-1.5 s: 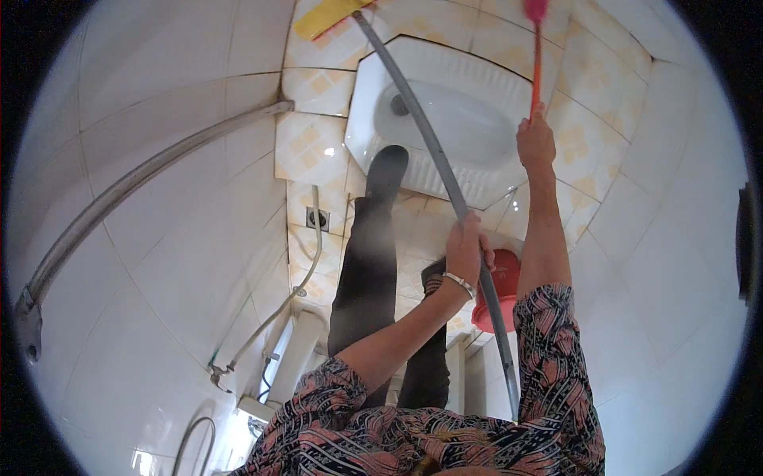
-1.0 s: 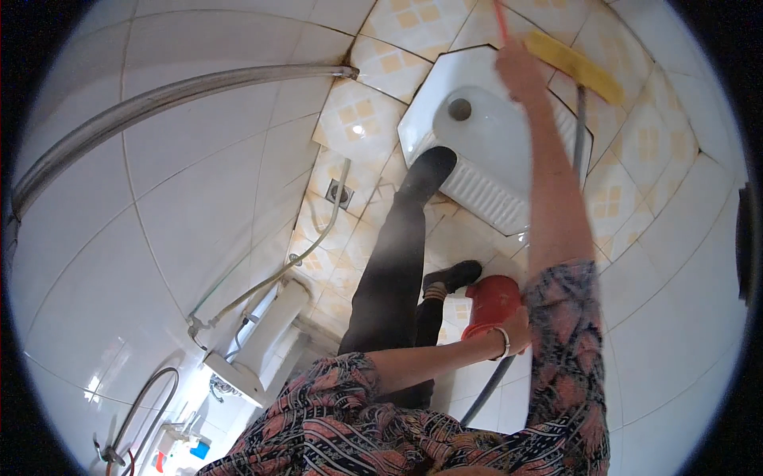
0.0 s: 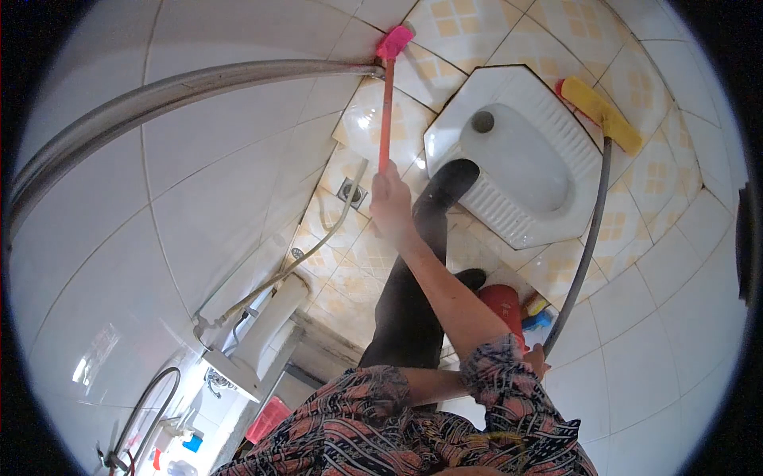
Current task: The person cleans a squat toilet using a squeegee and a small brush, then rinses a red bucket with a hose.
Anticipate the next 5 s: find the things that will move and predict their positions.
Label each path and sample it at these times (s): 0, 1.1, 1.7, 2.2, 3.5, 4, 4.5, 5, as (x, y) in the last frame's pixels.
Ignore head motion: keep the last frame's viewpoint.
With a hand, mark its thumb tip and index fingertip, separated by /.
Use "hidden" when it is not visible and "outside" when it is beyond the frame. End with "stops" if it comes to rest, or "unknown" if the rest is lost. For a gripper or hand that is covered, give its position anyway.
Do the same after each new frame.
yellow squeegee with long grey handle: (597, 220) (608, 209) (608, 149) (605, 159) (595, 185) (587, 234) (534, 237) (500, 211)
pink brush with orange-red handle: (387, 107) (474, 114) (476, 118) (410, 138) (466, 158) (637, 132) (608, 273) (517, 273)
left hand: (539, 360)/(531, 349) (569, 352)/(567, 340) (582, 322)/(569, 311) (577, 313)/(567, 302) (567, 305)/(558, 294) (569, 309)/(567, 283) (524, 279)/(521, 278) (490, 258)/(481, 253)
right hand: (380, 174)/(386, 166) (491, 187)/(500, 159) (559, 153)/(528, 128) (483, 137)/(451, 125) (536, 211)/(522, 180) (638, 153)/(646, 146) (578, 296)/(585, 297) (476, 319)/(494, 314)

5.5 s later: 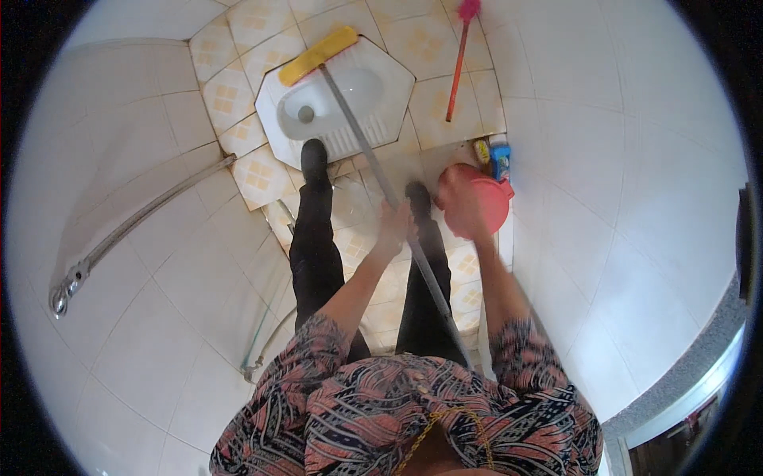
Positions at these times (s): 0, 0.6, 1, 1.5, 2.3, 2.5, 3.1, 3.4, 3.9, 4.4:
yellow squeegee with long grey handle: (366, 149) (442, 149) (427, 146) (392, 123) (325, 145) (318, 141) (349, 202) (346, 216) (367, 217) (381, 203)
left hand: (407, 197)/(397, 200) (469, 196)/(454, 180) (458, 186)/(429, 169) (431, 164)/(413, 156) (358, 168)/(352, 165) (354, 169)/(347, 169) (406, 232)/(394, 223) (406, 233)/(405, 235) (426, 238)/(422, 242) (433, 230)/(424, 230)
right hand: (439, 187)/(447, 176) (470, 327)/(468, 308) (474, 328)/(475, 299) (452, 305)/(452, 277) (411, 276)/(405, 252) (403, 270)/(397, 246) (465, 316)/(459, 291) (472, 322)/(464, 296) (495, 333)/(489, 311) (482, 322)/(477, 299)

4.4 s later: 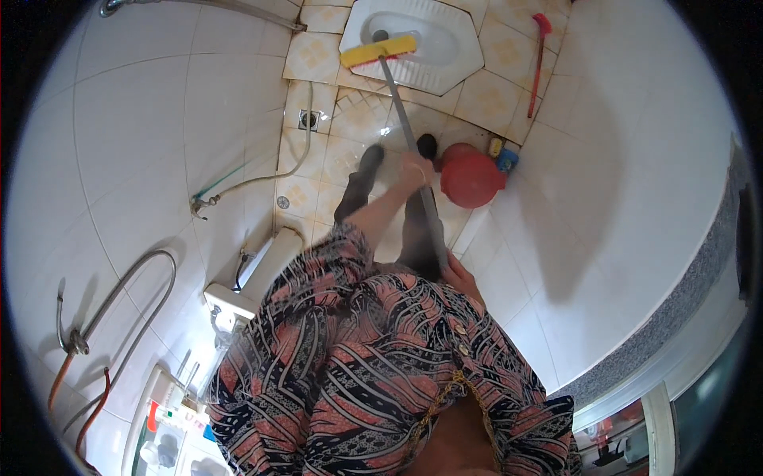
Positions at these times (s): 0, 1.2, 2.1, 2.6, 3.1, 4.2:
yellow squeegee with long grey handle: (408, 131) (429, 164) (457, 164) (414, 169) (391, 162) (459, 154)
left hand: (428, 178)/(420, 175) (432, 214)/(430, 209) (460, 197)/(459, 194) (423, 220)/(410, 211) (413, 216)/(403, 212) (467, 210)/(459, 200)
right hand: (445, 264)/(445, 246) (423, 291)/(429, 273) (422, 298)/(429, 280) (404, 291)/(406, 272) (409, 308)/(412, 290) (444, 306)/(449, 292)

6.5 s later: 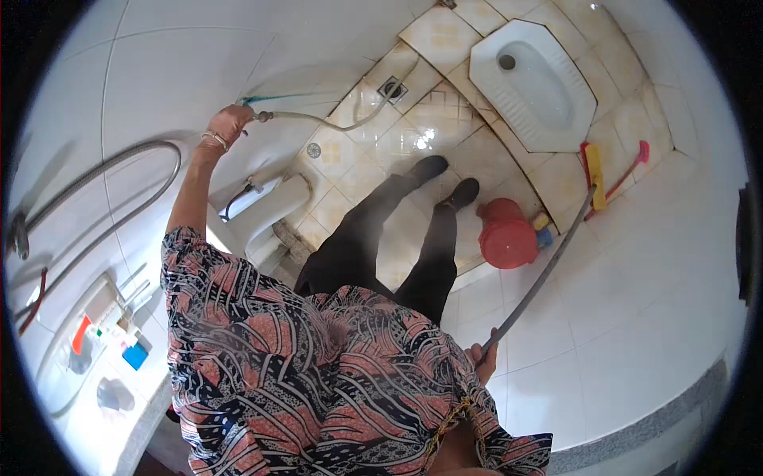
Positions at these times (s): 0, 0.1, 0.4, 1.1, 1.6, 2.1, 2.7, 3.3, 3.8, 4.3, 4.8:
yellow squeegee with long grey handle: (556, 256) (560, 259) (567, 257) (580, 241) (577, 239) (596, 252) (631, 313) stops
cream water hose: (343, 129) (343, 129) (343, 129) (355, 129) (443, 40) (518, 59) (510, 119) (514, 139) (520, 161) (525, 172) (516, 158)
small metal tap handle: (243, 113) (253, 107) (279, 103) stops
left hand: (248, 122)/(255, 110) (252, 115)/(259, 105) (254, 130)/(264, 123) (351, 134)/(341, 124) (483, 41)/(489, 37) (559, 61)/(562, 50) (530, 138)/(547, 118) (480, 155)/(494, 127) (472, 145)/(492, 136) (518, 170)/(545, 157) (487, 148)/(509, 131)
right hand: (498, 341)/(495, 328) (499, 341)/(496, 328) (504, 343)/(501, 330) (512, 342)/(507, 329) (519, 331)/(513, 319) (537, 240)/(550, 236) (595, 96)/(571, 69) (638, 98)/(641, 78) (653, 127)/(661, 100) (665, 112)/(667, 83) (654, 109)/(651, 105)

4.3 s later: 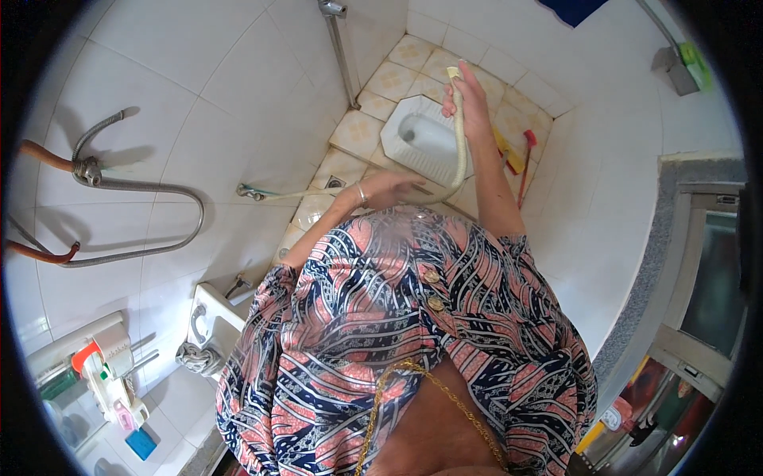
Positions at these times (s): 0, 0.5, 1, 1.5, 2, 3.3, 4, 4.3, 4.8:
cream water hose: (411, 200) (404, 197) (400, 194) (400, 201) (397, 206) (389, 197) (395, 191) (389, 196) (385, 200)
left hand: (407, 203)/(422, 183) (385, 205)/(396, 185) (396, 204)/(400, 195) (387, 216)/(384, 208) (380, 217)/(380, 208) (383, 211)/(379, 205) (386, 202)/(386, 191) (378, 202)/(382, 194) (371, 205)/(375, 203)
right hand: (458, 80)/(455, 66) (455, 88)/(454, 88) (461, 93)/(452, 85) (463, 115)/(462, 116) (447, 124)/(445, 127) (461, 124)/(459, 125) (490, 137)/(486, 138) (469, 127)/(466, 129) (447, 124)/(443, 126)

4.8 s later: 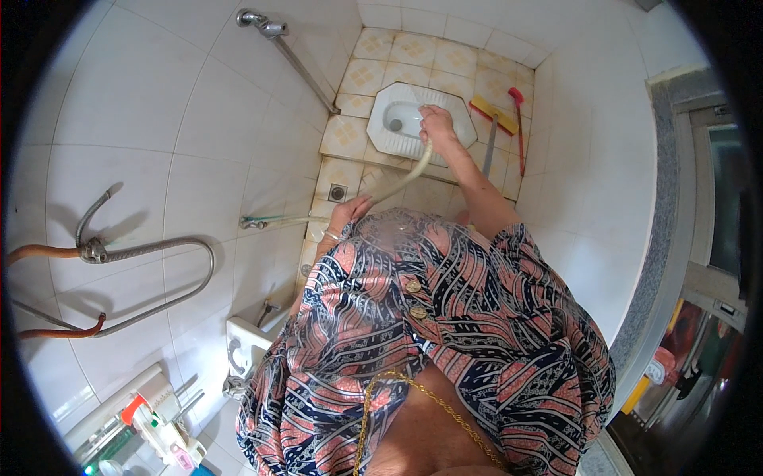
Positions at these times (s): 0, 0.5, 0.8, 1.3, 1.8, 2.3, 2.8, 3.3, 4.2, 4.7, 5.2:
yellow squeegee with long grey handle: (488, 164) (488, 168) (501, 158) (416, 72) (449, 130) (482, 172) (498, 120) stops
cream water hose: (381, 196) (352, 181) (345, 171) (353, 179) (369, 170) (372, 161) (378, 170) (394, 176) (394, 184) (397, 183) (401, 181)
left hand: (368, 205)/(371, 202) (355, 173)/(358, 178) (351, 155)/(357, 162) (354, 177)/(359, 178) (371, 163)/(376, 166) (386, 148)/(385, 137) (401, 160)/(401, 145) (397, 186)/(402, 171) (392, 193)/(394, 181) (392, 193)/(394, 183) (398, 188)/(400, 179)
right hand: (421, 106)/(418, 109) (483, 172)/(480, 181) (504, 176)/(506, 183) (425, 110)/(422, 101) (454, 196)/(456, 177) (486, 228)/(490, 210) (435, 141)/(437, 134) (451, 83)/(453, 73) (465, 98)/(466, 102) (480, 105)/(476, 109) (499, 113)/(498, 113)

